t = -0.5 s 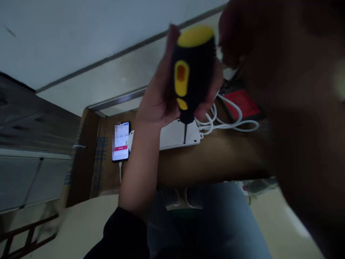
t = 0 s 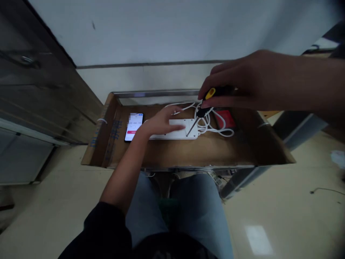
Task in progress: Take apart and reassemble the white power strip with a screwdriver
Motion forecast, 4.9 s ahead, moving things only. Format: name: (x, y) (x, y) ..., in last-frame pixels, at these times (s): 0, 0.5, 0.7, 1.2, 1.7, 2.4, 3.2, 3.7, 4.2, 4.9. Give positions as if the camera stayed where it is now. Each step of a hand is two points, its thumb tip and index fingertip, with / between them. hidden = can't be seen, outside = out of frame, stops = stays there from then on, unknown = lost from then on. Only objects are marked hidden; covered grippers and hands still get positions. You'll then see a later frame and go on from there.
black and yellow screwdriver: (202, 109) (211, 111) (212, 118) (209, 114) (210, 117) (207, 118) (207, 116) (209, 103) (183, 117) (187, 116)
white power strip: (170, 130) (172, 135) (172, 136) (172, 138) (173, 141) (173, 140) (177, 138) stops
left hand: (184, 129)/(183, 112) (175, 144)/(170, 124) (177, 145)/(171, 126) (172, 146)/(163, 125) (170, 147)/(158, 130) (167, 145)/(155, 130) (167, 144)/(157, 128) stops
right hand: (206, 103)/(201, 95) (207, 113)/(211, 94) (227, 117)/(215, 104) (209, 115)/(209, 92) (211, 118)/(216, 104) (220, 119)/(214, 100) (217, 115)/(207, 98) (204, 92)/(217, 77) (177, 107)/(189, 96) (184, 103)/(194, 94)

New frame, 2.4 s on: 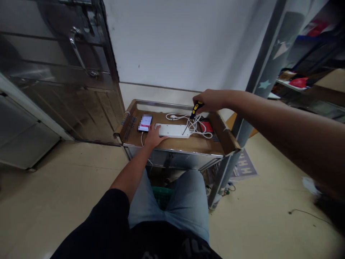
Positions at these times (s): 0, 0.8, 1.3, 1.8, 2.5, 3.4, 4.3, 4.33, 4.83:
black and yellow screwdriver: (192, 114) (193, 114) (193, 106) (180, 111) (183, 112) (182, 112) stops
right hand: (198, 114)/(197, 106) (197, 112)/(193, 105) (191, 100)/(198, 96) (178, 104)/(184, 102) (181, 104)/(187, 102) (180, 103)/(186, 101) (179, 106)/(184, 104) (179, 106)/(184, 104) (177, 108)/(182, 106)

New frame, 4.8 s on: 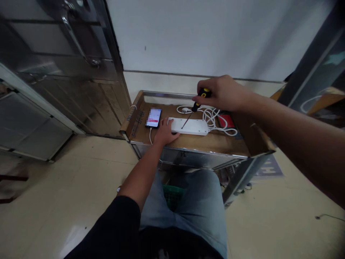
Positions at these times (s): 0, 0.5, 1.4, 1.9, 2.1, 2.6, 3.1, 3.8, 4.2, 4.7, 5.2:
left hand: (178, 134)/(173, 120) (178, 133)/(173, 120) (179, 133)/(173, 121) (178, 134)/(173, 121) (178, 134)/(173, 121) (178, 134)/(173, 121) (178, 133)/(173, 120) (178, 134)/(167, 114) stops
right hand: (194, 100)/(199, 96) (192, 95)/(208, 90) (190, 96)/(197, 84) (195, 99)/(191, 89) (187, 95)/(197, 86) (196, 100)/(195, 88) (199, 96)/(193, 86) (192, 98)/(193, 86) (189, 98)/(190, 85) (190, 100)/(188, 84) (190, 99)/(191, 88)

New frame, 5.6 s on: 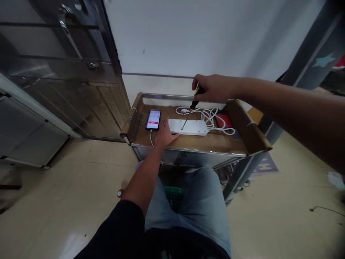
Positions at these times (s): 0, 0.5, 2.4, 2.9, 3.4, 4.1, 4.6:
right hand: (194, 100)/(194, 89) (187, 100)/(193, 88) unknown

